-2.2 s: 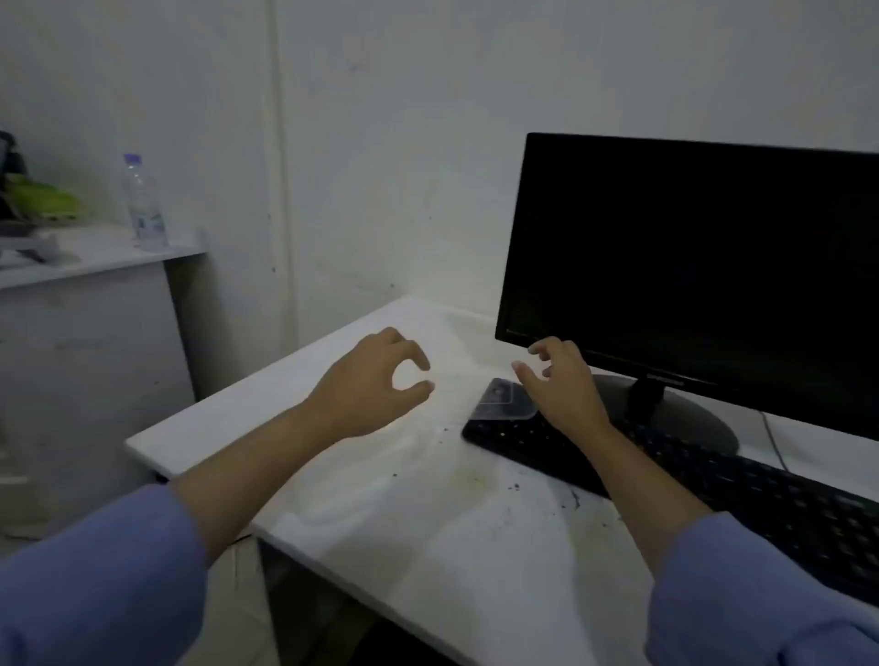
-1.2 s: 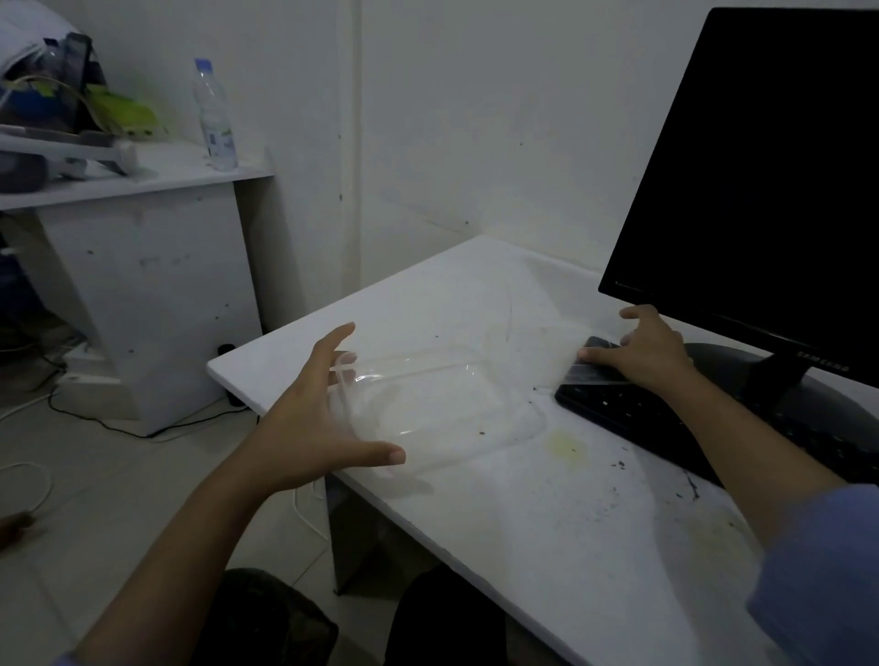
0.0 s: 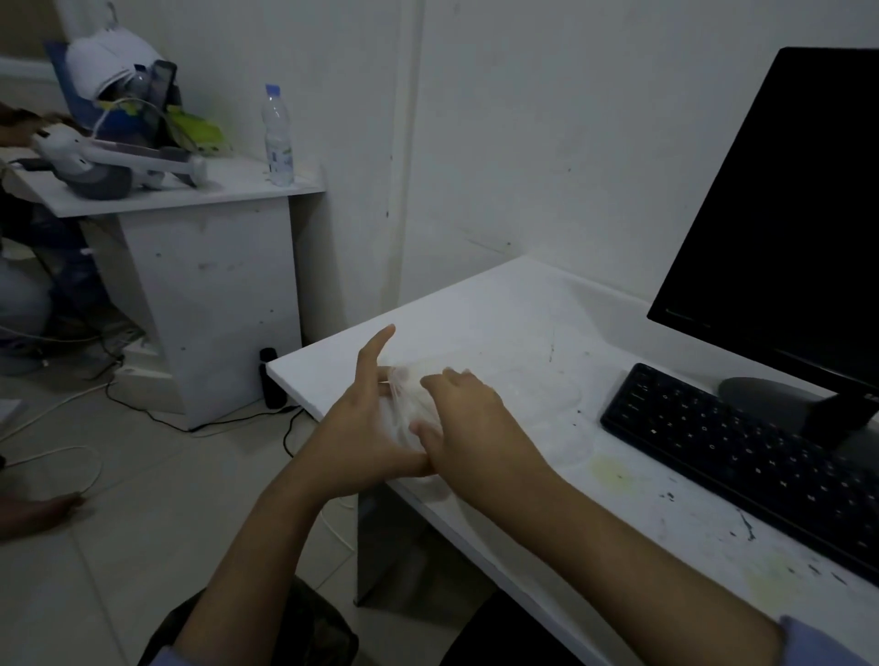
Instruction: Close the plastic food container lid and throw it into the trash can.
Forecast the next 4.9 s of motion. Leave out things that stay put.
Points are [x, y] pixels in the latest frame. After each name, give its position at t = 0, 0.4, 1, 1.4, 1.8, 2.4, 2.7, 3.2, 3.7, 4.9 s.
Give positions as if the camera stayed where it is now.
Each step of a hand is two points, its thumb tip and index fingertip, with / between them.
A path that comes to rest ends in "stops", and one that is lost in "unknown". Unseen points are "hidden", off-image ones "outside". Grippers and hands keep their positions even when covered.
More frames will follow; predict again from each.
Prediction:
clear plastic food container: [474, 415] [475, 421] [469, 421] [472, 427] [470, 418] [480, 415] [483, 416] [490, 396] [521, 355] [208, 623]
clear plastic container lid: [488, 391] [475, 400] [469, 400] [472, 406] [471, 399] [480, 398] [482, 396] [490, 386] [521, 343] [210, 615]
left hand: [447, 453]/[398, 323] [451, 459]/[393, 325] [445, 461]/[389, 333] [449, 462]/[406, 354] [449, 337]/[423, 319] [449, 361]/[431, 340] [425, 352]/[397, 332] [404, 304]/[424, 339] [409, 288]/[449, 337] [102, 604]/[146, 608]
right hand: [404, 416]/[415, 371] [430, 363]/[428, 329] [436, 372]/[437, 346] [432, 392]/[428, 350] [478, 326]/[469, 311] [499, 347]/[498, 357] [529, 340]/[536, 383] [561, 317]/[535, 374] [610, 312]/[559, 346] [279, 544]/[269, 580]

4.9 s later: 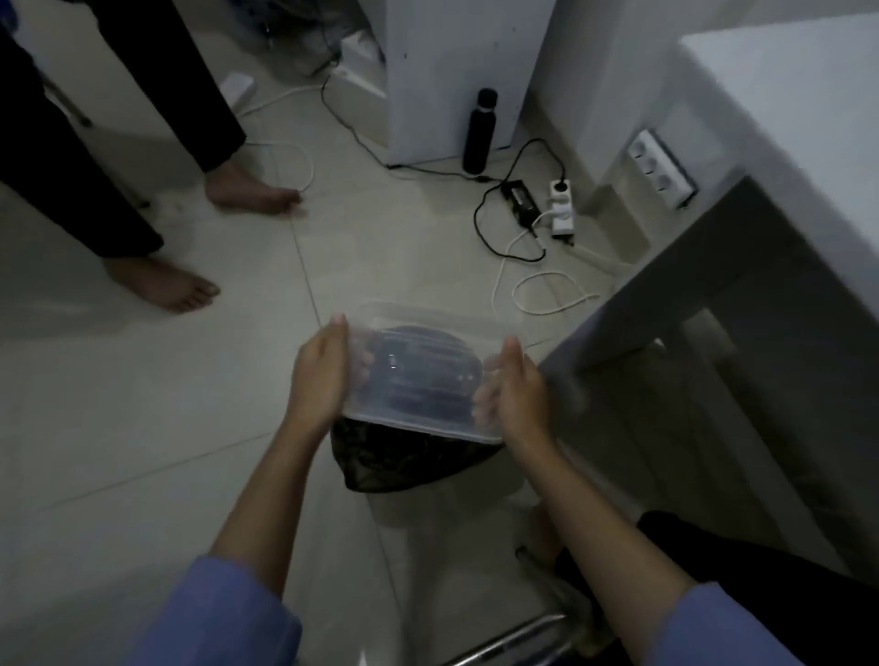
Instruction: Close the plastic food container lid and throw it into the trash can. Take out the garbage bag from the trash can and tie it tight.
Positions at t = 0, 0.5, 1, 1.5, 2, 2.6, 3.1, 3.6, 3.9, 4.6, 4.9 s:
clear plastic food container: [423, 378] [452, 410] [435, 426] [435, 437] [435, 437] [435, 437] [435, 437] [435, 437] hidden hidden hidden
clear plastic container lid: [424, 371] [454, 407] [435, 424] [435, 435] [435, 435] [435, 435] [435, 435] [435, 435] hidden hidden hidden
black garbage bag: [408, 453] [408, 453] [408, 453] [408, 453] [440, 413] [441, 387] [429, 398] [436, 382] [439, 386] [438, 398] [446, 402]
left hand: [337, 315]/[372, 336] [361, 428]/[348, 412] [372, 446]/[362, 412] [345, 443]/[365, 462] [347, 446]/[350, 467] [350, 376]/[353, 365] [305, 393]/[307, 401] [336, 387]/[323, 379] [296, 413]/[281, 391] [288, 383]/[276, 374] [272, 382]/[282, 361]
right hand: [511, 337]/[488, 367] [492, 400]/[495, 411] [474, 422]/[496, 418] [512, 445]/[508, 480] [524, 451]/[521, 465] [525, 437]/[529, 412] [545, 441]/[544, 445] [519, 405]/[523, 401] [551, 429]/[552, 412] [531, 434]/[524, 428] [539, 415]/[537, 392]

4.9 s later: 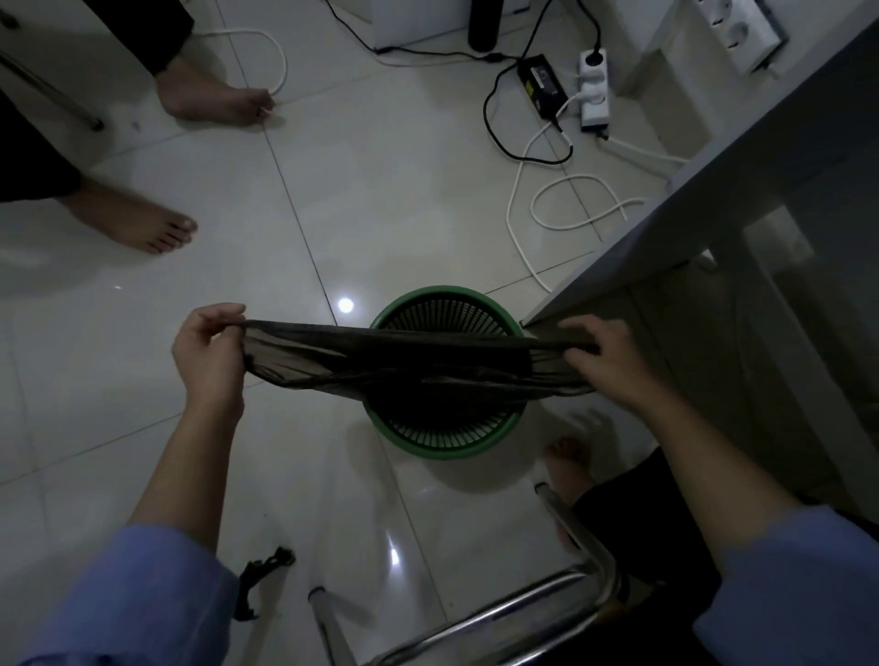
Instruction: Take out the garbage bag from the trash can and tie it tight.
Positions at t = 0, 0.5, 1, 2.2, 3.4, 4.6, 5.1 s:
black garbage bag: [426, 371] [438, 369] [443, 372] [442, 375] [473, 379] [446, 378] [453, 371]
left hand: [238, 334]/[243, 310] [384, 380]/[382, 370] [304, 376]/[306, 356] [453, 353]/[453, 348] [472, 376]/[486, 368] [411, 378]/[426, 360] [432, 347]/[438, 333]
right hand: [562, 356]/[559, 328] [538, 371]/[528, 372] [581, 344]/[574, 335] [483, 382]/[511, 294] [485, 421]/[488, 338] [442, 386]/[451, 360] [440, 383]/[449, 344]

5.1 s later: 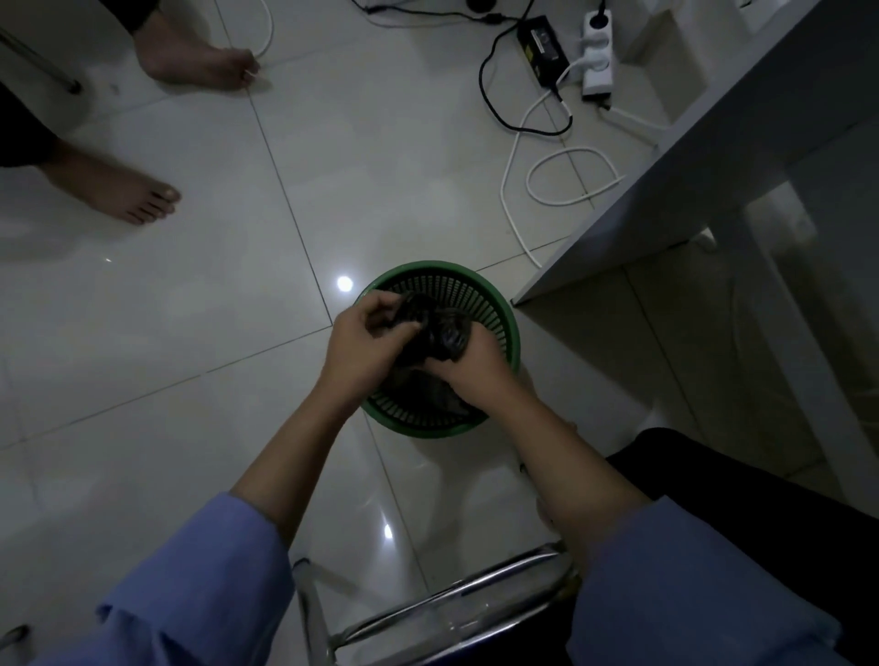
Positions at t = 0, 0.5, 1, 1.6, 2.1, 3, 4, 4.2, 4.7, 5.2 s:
black garbage bag: [430, 347] [412, 350] [426, 329] [435, 322] [432, 317] [439, 366] [427, 331] [429, 332] [433, 333] [439, 342]
left hand: [406, 322]/[412, 307] [464, 391]/[436, 347] [450, 348]/[443, 332] [454, 317]/[442, 298] [443, 302]/[451, 302] [430, 336]/[448, 298] [444, 360]/[452, 328] [456, 389]/[450, 322] [447, 339]/[454, 346] [419, 346]/[433, 348]
right hand: [416, 360]/[427, 320] [405, 374]/[411, 330] [429, 345]/[430, 338] [472, 342]/[482, 288] [424, 361]/[428, 318] [446, 358]/[446, 353] [428, 335]/[431, 357] [417, 361]/[429, 349] [427, 394]/[430, 352] [458, 372]/[454, 366]

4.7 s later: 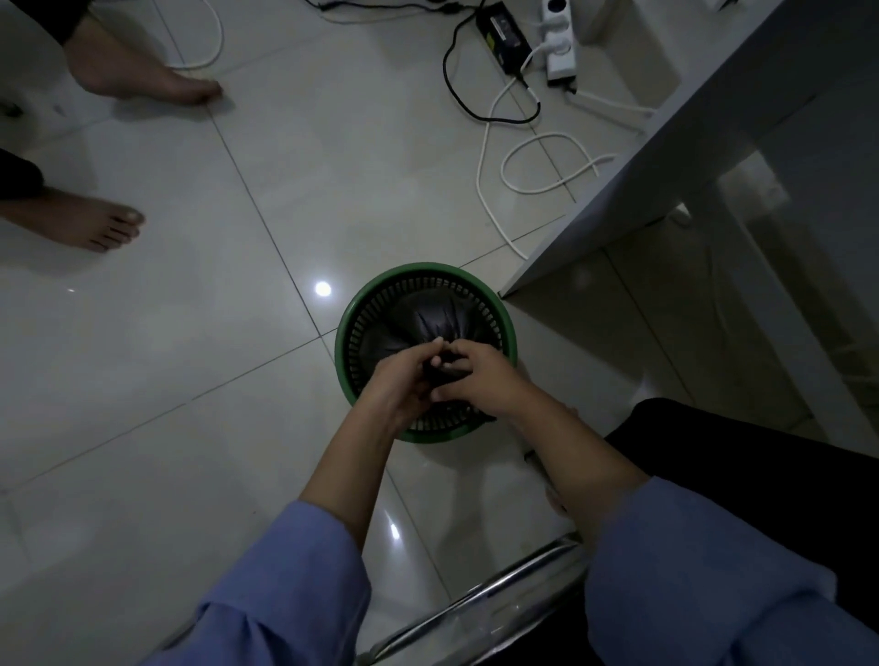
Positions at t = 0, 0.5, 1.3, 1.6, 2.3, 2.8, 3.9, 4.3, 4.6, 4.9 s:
black garbage bag: [430, 336] [436, 345] [432, 355] [438, 356] [445, 357] [439, 359] [439, 338] [442, 334] [448, 361] [446, 366]
left hand: [444, 342]/[453, 348] [416, 351]/[431, 352] [438, 382]/[453, 367] [440, 357]/[428, 358] [438, 371]/[432, 383] [439, 408]/[408, 420] [449, 353]/[458, 364] [449, 366]/[448, 360] [442, 369]/[448, 364] [441, 360]/[441, 352]
right hand: [431, 400]/[428, 356] [459, 373]/[453, 368] [450, 360]/[423, 340] [458, 340]/[450, 339] [464, 335]/[451, 321] [441, 386]/[452, 391] [477, 378]/[490, 387] [461, 375]/[418, 323] [476, 369]/[448, 354] [470, 379]/[456, 383]

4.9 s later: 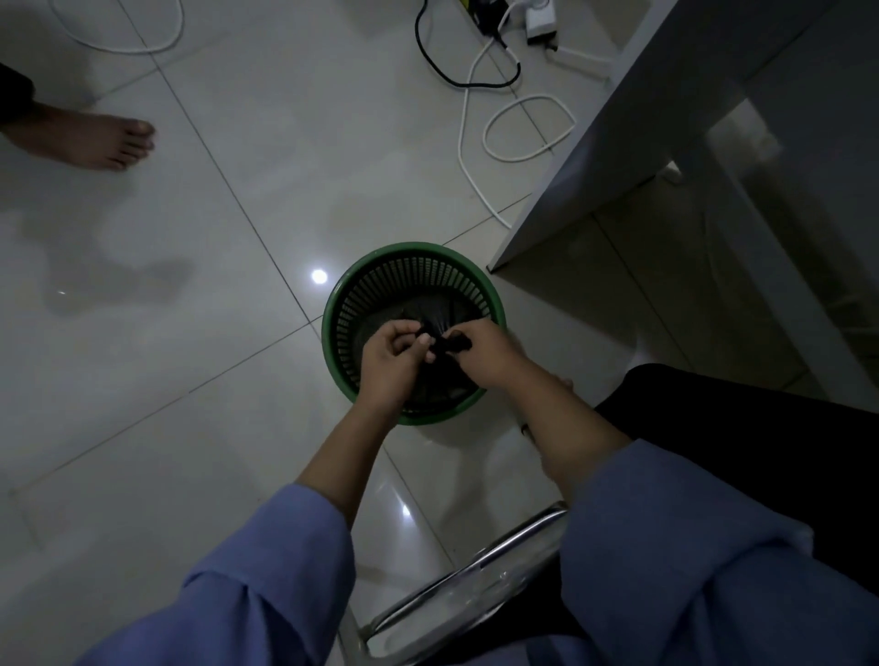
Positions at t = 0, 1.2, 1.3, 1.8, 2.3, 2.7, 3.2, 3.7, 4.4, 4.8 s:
left hand: [423, 338]/[422, 330] [443, 340]/[419, 320] [438, 338]/[414, 323] [418, 344]/[414, 321] [423, 331]/[430, 321] [420, 335]/[400, 321] [425, 336]/[428, 325] [417, 324]/[424, 312] [422, 334]/[413, 336] [416, 341]/[416, 346]
right hand: [454, 355]/[441, 359] [436, 316]/[447, 331] [438, 321]/[450, 342] [433, 342]/[423, 337] [442, 336]/[449, 342] [433, 330]/[436, 350] [439, 333]/[432, 340] [430, 322]/[422, 331] [433, 330]/[437, 328] [421, 346]/[413, 328]

